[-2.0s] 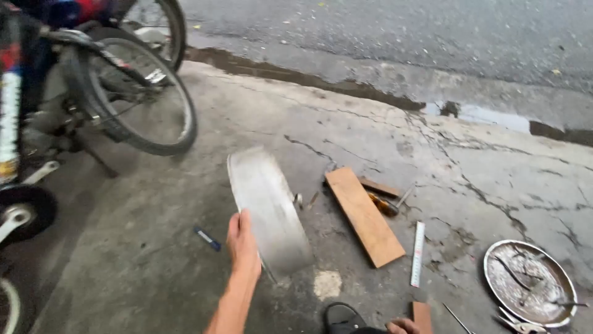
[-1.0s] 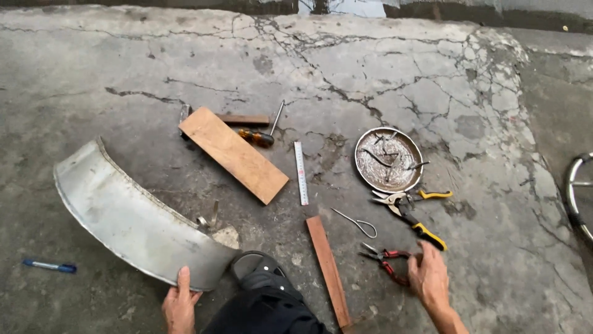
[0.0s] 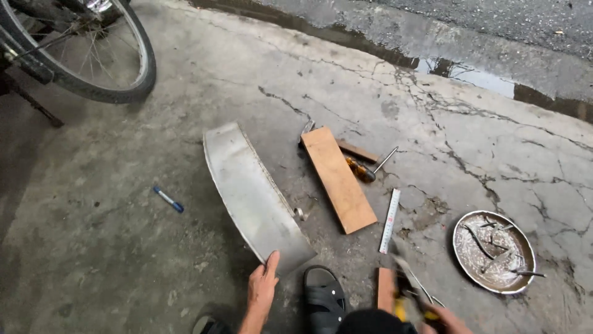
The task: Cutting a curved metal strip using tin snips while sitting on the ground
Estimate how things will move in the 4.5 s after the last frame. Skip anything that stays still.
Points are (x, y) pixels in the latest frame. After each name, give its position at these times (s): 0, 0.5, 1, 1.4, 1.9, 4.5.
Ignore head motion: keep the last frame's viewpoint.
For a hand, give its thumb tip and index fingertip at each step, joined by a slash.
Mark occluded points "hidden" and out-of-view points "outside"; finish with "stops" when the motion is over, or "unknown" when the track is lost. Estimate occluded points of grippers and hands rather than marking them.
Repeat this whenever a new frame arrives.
curved metal strip: (250, 198) (252, 189) (249, 188) (255, 199) (260, 204) (292, 168)
yellow-handled tin snips: (408, 288) (321, 264) (336, 261) (350, 264) (335, 261) hidden
left hand: (276, 257)/(279, 273) (276, 259)/(272, 282) (269, 248)/(269, 270) (255, 241)/(267, 244) (259, 247)/(273, 254) (243, 151)/(259, 135)
right hand: (411, 316)/(412, 299) (346, 299)/(344, 278) (355, 294)/(358, 274) (365, 284)/(364, 278) (354, 293)/(355, 273) unknown

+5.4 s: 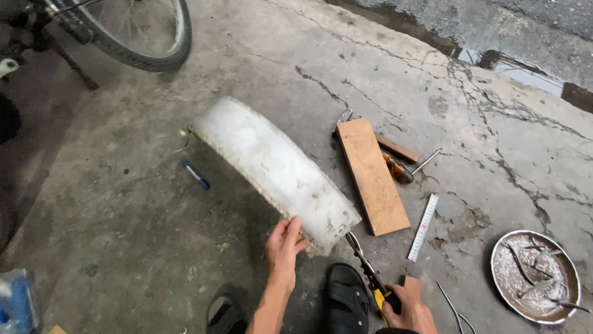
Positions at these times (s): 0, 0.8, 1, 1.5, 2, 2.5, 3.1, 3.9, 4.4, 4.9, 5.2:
yellow-handled tin snips: (371, 276) (353, 290) stops
left hand: (298, 224)/(301, 222) (292, 220)/(290, 214) stops
right hand: (387, 308)/(390, 289) (367, 318)/(367, 299) (364, 317)/(365, 298) stops

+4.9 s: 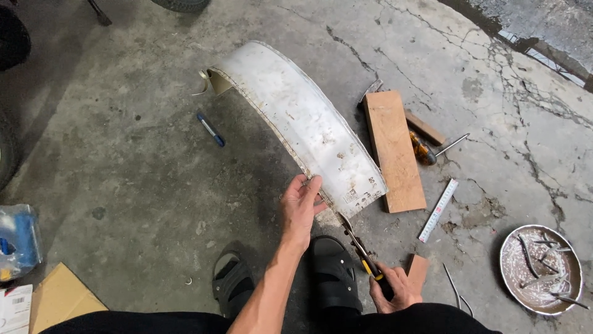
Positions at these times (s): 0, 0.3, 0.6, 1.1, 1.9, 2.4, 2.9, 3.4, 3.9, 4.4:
yellow-handled tin snips: (365, 257) (365, 257) (363, 256) (362, 257) (357, 248) (360, 248) (357, 254) (353, 256) (355, 254) (359, 254)
left hand: (319, 182)/(313, 176) (319, 182)/(313, 177) (319, 183)/(314, 178) (318, 184)/(313, 179) (315, 181)/(313, 177) (321, 181)/(319, 177) (312, 162)/(301, 167) (311, 158)/(310, 165) (312, 157)/(308, 169) (313, 161)/(313, 170)
right hand: (374, 282)/(377, 264) (373, 281)/(377, 264) (372, 280)/(374, 263) (366, 280)/(368, 261) (365, 274)/(368, 254) (364, 271)/(372, 248) (361, 283)/(366, 249) (358, 285)/(361, 250) (360, 275)/(361, 248) (364, 283)/(364, 243)

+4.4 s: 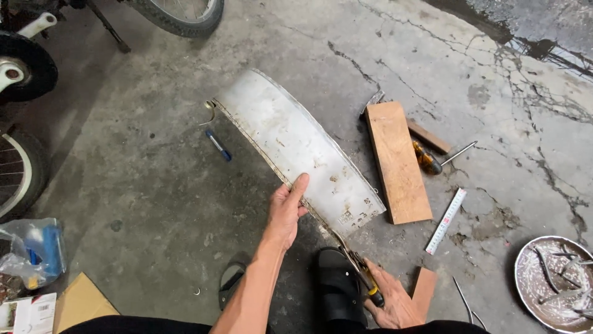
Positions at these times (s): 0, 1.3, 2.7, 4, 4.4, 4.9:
right hand: (368, 304)/(367, 262) (375, 303)/(367, 262) (366, 289)/(364, 264) stops

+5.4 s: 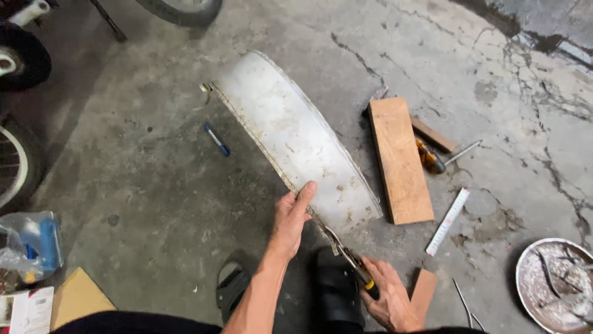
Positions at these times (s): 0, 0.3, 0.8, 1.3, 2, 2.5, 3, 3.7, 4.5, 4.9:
yellow-handled tin snips: (355, 263) (355, 261) (354, 260) (358, 258) (356, 257) (356, 258) (355, 255) (356, 255) (355, 249) (359, 251)
left hand: (313, 190)/(318, 197) (311, 188)/(316, 195) (313, 185)/(313, 200) (314, 189)/(320, 198) (315, 189)/(319, 199) (317, 189)/(319, 203) (301, 172)/(307, 176) (302, 175)/(308, 176) (306, 177)/(313, 184) (305, 181)/(312, 185)
right hand: (365, 292)/(363, 258) (359, 286)/(358, 254) (358, 281)/(358, 255) (367, 287)/(362, 252) (360, 283)/(357, 251) (360, 280)/(358, 254) (364, 279)/(360, 251) (364, 281)/(359, 249) (364, 276)/(358, 245) (367, 278)/(362, 242)

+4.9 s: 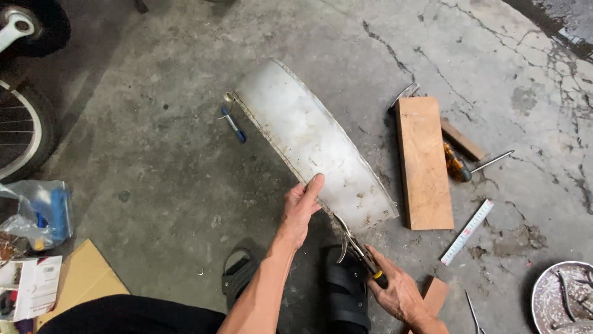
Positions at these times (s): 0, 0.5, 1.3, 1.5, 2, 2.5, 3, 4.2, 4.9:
yellow-handled tin snips: (366, 256) (366, 261) (364, 264) (365, 266) (365, 261) (362, 262) (366, 270) stops
left hand: (320, 184)/(326, 187) (327, 184)/(326, 199) (330, 186)/(320, 205) (329, 186)/(319, 205) (324, 183)/(323, 198) (322, 186)/(324, 200) (332, 197)/(327, 216) (326, 196)/(327, 211) (328, 193)/(325, 212)
right hand: (372, 284)/(369, 247) (370, 285)/(369, 256) (367, 291)/(370, 258) (371, 291)/(371, 256) (370, 285)/(367, 254) (368, 281)/(366, 256) (371, 294)/(371, 260) stops

